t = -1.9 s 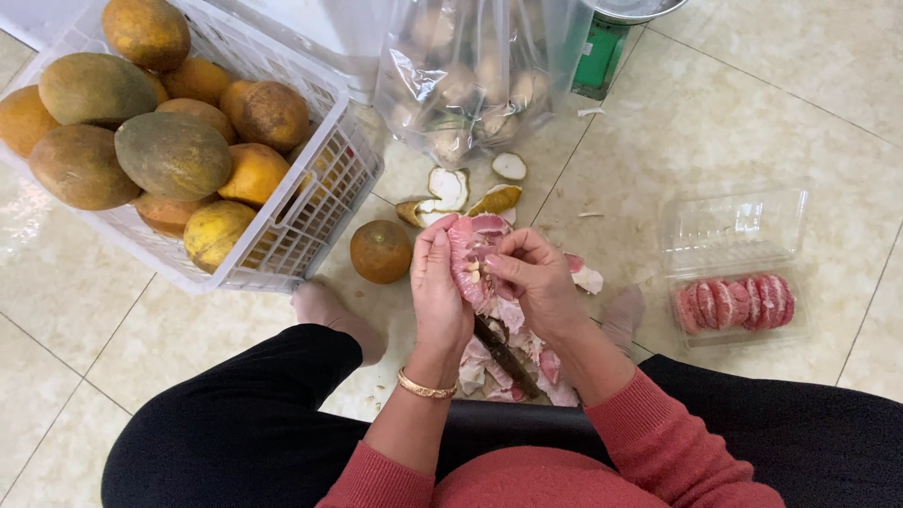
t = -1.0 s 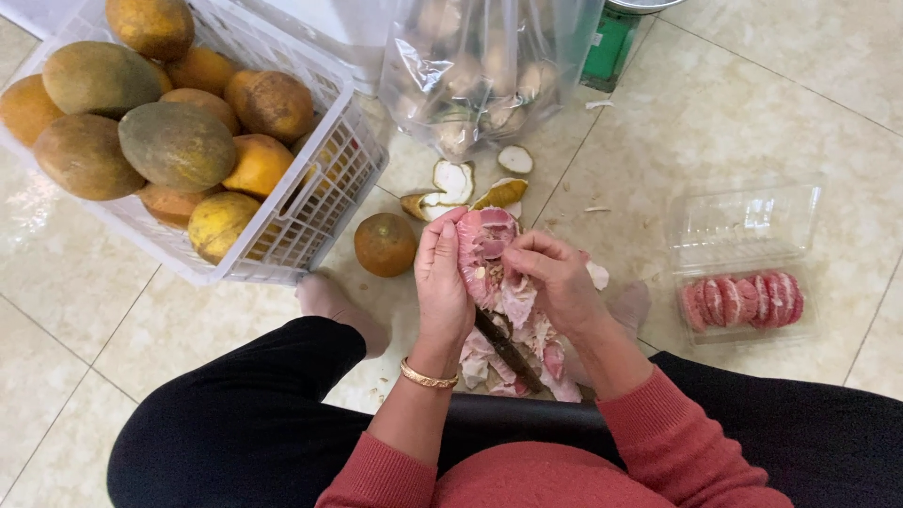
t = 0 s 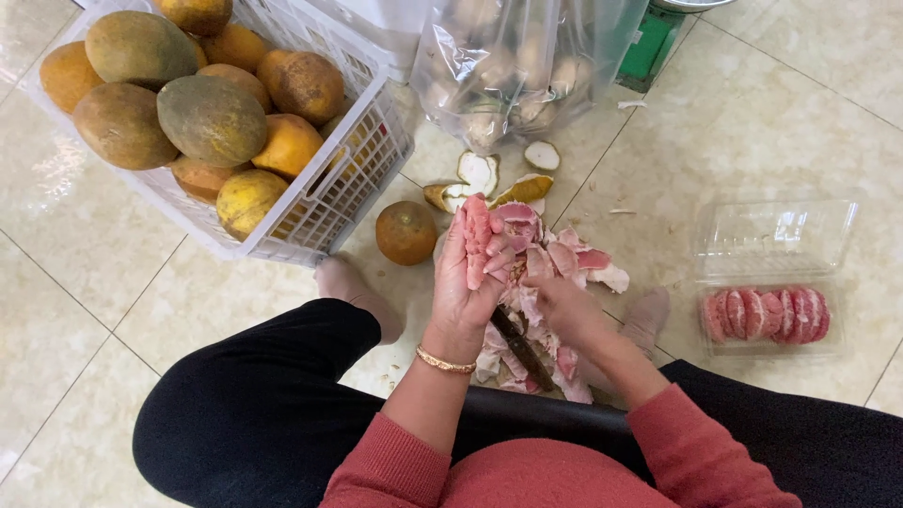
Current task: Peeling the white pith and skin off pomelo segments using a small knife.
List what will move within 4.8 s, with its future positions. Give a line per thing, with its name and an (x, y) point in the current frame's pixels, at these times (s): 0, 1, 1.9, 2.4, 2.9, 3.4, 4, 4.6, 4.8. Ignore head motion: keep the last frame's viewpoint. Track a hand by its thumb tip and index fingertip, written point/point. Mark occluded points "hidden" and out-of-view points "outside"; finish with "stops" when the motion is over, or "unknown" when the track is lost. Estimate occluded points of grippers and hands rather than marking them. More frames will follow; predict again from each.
pink pomelo segment: (477, 240) (531, 230) (455, 257) (455, 252) (391, 235) (428, 243) (437, 229) stops
dark knife with wooden handle: (519, 346) (519, 346) (499, 338) (502, 348) (529, 298) (537, 300) (487, 300) stops
left hand: (456, 211)/(478, 201) (464, 222)/(491, 198) (434, 216)/(474, 203) (423, 212)/(461, 197) (343, 202)/(381, 182) (380, 206)/(413, 187) (374, 217)/(412, 200) (390, 219)/(411, 204) (396, 222)/(415, 208)
right hand: (537, 302)/(525, 284) (529, 266)/(542, 216) (502, 362)/(494, 309) (517, 361)/(485, 323) (540, 321)/(537, 269) (523, 355)/(518, 261) (471, 328)/(466, 252) (475, 328)/(459, 256) (473, 329)/(465, 259)

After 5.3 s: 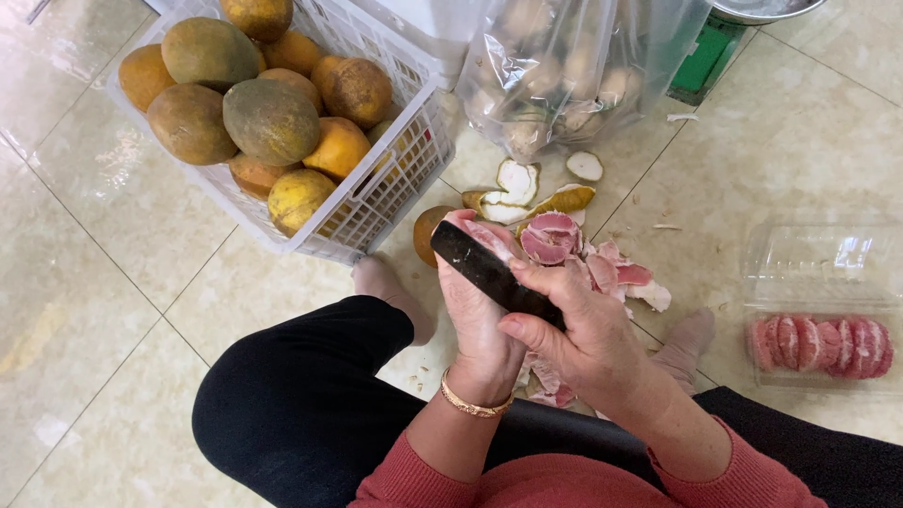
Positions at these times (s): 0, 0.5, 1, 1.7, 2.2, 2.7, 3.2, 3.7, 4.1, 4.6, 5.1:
pink pomelo segment: (490, 240) (501, 246) (501, 238) (495, 245) (504, 275) (513, 285) (493, 269) (535, 265) (539, 271) (526, 318) (526, 305)
dark knife with wooden handle: (525, 299) (533, 310) (532, 294) (546, 318) (577, 312) (604, 302) (648, 376) (567, 330) (566, 327) (568, 320) (581, 327)
left hand: (470, 226)/(477, 213) (457, 214)/(484, 203) (479, 237)/(486, 209) (461, 221)/(491, 211) (492, 219)/(520, 221) (508, 229)/(528, 228) (463, 215)/(515, 224) (517, 232)/(553, 237) (531, 233)/(559, 257) (543, 247)/(570, 266) (537, 250)/(562, 255)
right hand: (505, 332)/(515, 277) (531, 340)/(520, 251) (522, 328)/(519, 270) (517, 347)/(517, 264) (575, 318)/(539, 271) (615, 306)/(582, 257) (617, 333)/(600, 315) (555, 362)/(545, 267) (557, 366)/(546, 287) (573, 359)/(558, 300) (579, 364)/(567, 270)

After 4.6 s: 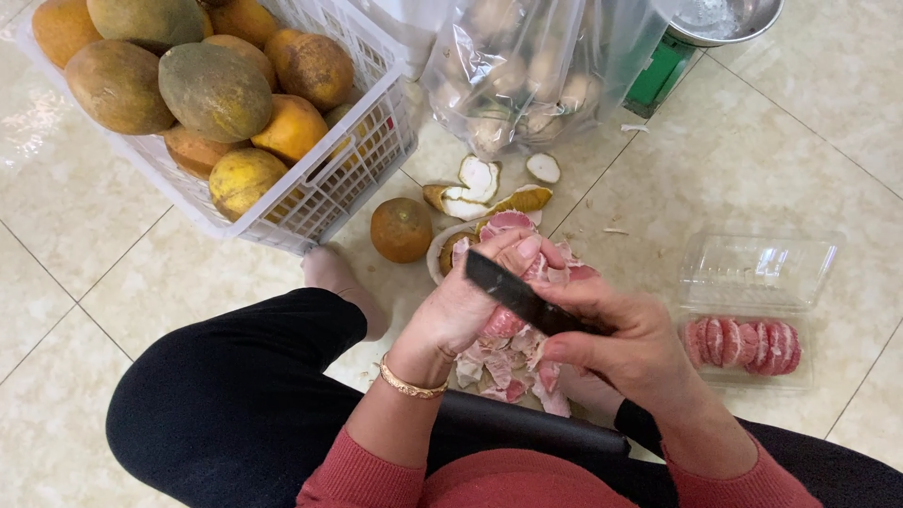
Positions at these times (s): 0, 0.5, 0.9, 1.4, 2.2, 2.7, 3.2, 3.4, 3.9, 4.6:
pink pomelo segment: (508, 313) (510, 300) (522, 288) (519, 297) (532, 266) (510, 287) (509, 267) (513, 266) (510, 258) (488, 291)
dark knife with wooden handle: (547, 317) (562, 325) (553, 324) (557, 309) (557, 323) (620, 278) (544, 331) (549, 330) (535, 314) (642, 314)
left hand: (532, 242)/(555, 264) (525, 244)/(548, 252) (531, 248)/(549, 268) (526, 240)/(548, 249) (526, 235)/(545, 242) (509, 230)/(541, 232) (496, 228)/(523, 237) (502, 230)/(531, 239) (496, 230)/(522, 238) (477, 232)/(508, 248)
right hand: (550, 357)/(539, 297) (558, 362)/(551, 268) (550, 365)/(535, 287) (557, 338)/(549, 269) (547, 357)/(531, 281) (617, 285)/(622, 216) (532, 368)/(526, 272) (539, 365)/(527, 276) (516, 349)/(524, 276) (682, 326)/(656, 268)

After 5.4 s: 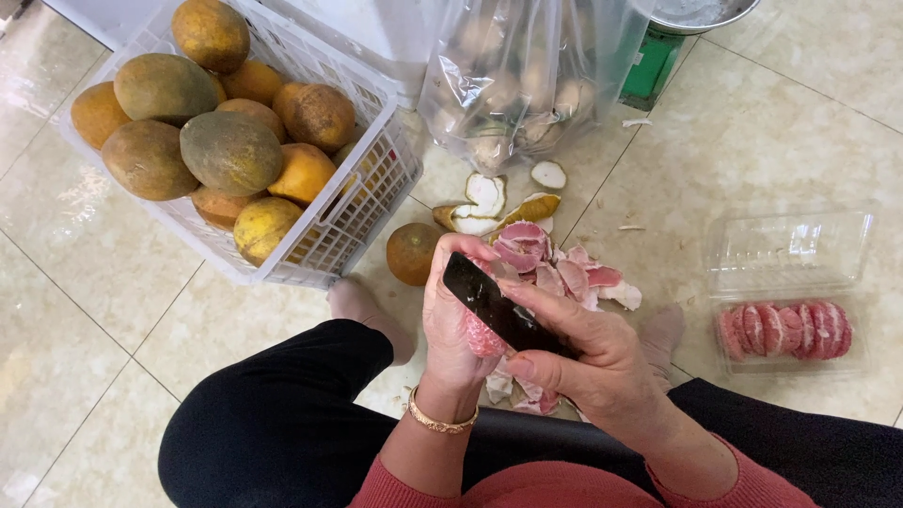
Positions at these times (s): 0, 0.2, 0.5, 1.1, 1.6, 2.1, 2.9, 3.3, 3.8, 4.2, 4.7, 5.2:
pink pomelo segment: (484, 325) (487, 325) (488, 307) (488, 307) (499, 301) (499, 301) (481, 303) (497, 309) stops
dark knife with wooden handle: (529, 332) (533, 323) (534, 321) (529, 323) (537, 312) (537, 314) (579, 263) (579, 263) (587, 263) (591, 260) (588, 259) (590, 252)
left hand: (462, 261)/(479, 256) (464, 260)/(483, 255) (453, 255)/(477, 249) (452, 253)/(479, 253) (464, 254)/(513, 245) (474, 266)/(506, 252) (439, 261)/(500, 282) (463, 271)/(511, 276) (457, 264)/(514, 277) (460, 267)/(509, 272) (459, 268)/(514, 278) (462, 270)/(520, 278)
right hand: (517, 374)/(502, 293) (515, 364)/(512, 292) (528, 352)/(525, 279) (526, 361)/(524, 288) (530, 338)/(526, 273) (526, 337)/(515, 267) (536, 286)/(559, 181) (532, 282)/(558, 188) (546, 282)/(563, 189) (545, 285)/(567, 188) stops

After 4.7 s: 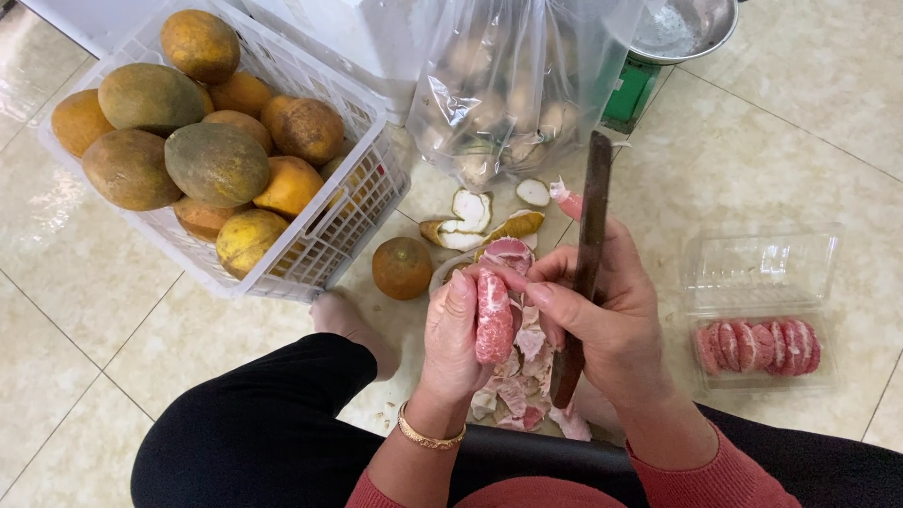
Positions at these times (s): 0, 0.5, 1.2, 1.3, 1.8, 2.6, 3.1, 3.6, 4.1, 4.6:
dark knife with wooden handle: (586, 270) (587, 263) (600, 253) (598, 251) (602, 247) (601, 245) (606, 243) (570, 311) (533, 342) (524, 335)
left hand: (458, 275)/(511, 287) (460, 277)/(517, 287) (465, 270)/(528, 276) (467, 270)/(529, 275) (465, 268)/(527, 273) (465, 267)/(527, 274) (475, 279)/(533, 278) (450, 258)/(495, 259) (461, 269)/(495, 287) (467, 285)/(487, 296)
right hand: (538, 295)/(566, 202) (539, 291)/(571, 200) (554, 271)/(582, 186) (553, 271)/(582, 187) (554, 270)/(584, 183) (555, 272)/(585, 182) (561, 269)/(585, 183) (580, 322)/(556, 257) (522, 377)/(501, 285) (510, 367)/(502, 295)

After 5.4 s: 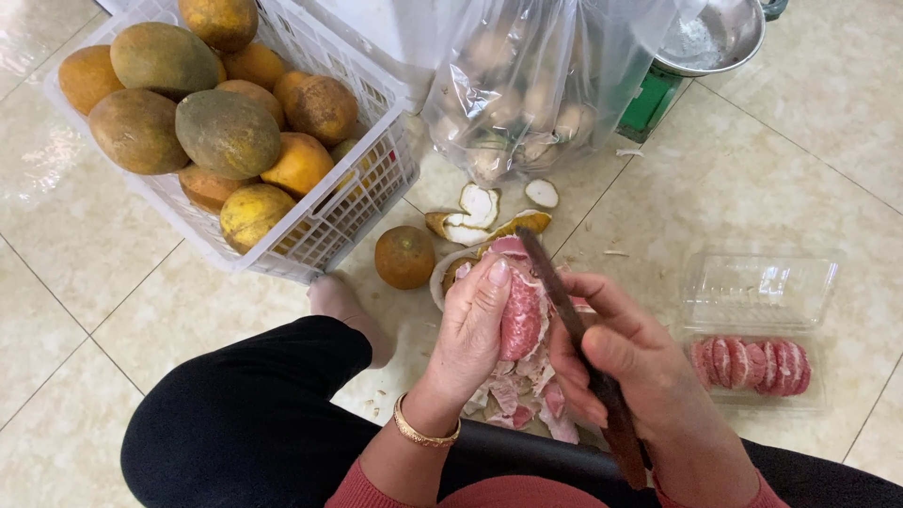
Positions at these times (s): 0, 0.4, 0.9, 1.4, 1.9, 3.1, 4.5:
dark knife with wooden handle: (586, 346) (553, 329) (581, 340) (579, 356) (554, 336) (552, 336) (548, 356)
left hand: (503, 270)/(535, 264) (497, 283)/(525, 287) (499, 283)/(517, 286) (483, 274)/(507, 286) (497, 274)/(533, 258) (482, 271)/(511, 281) (508, 255)/(534, 294)
right hand: (593, 336)/(550, 285) (535, 361)/(531, 285) (591, 316)/(544, 283) (582, 342)/(529, 264) (542, 344)/(530, 284) (531, 360)/(520, 289) (570, 296)/(576, 287)

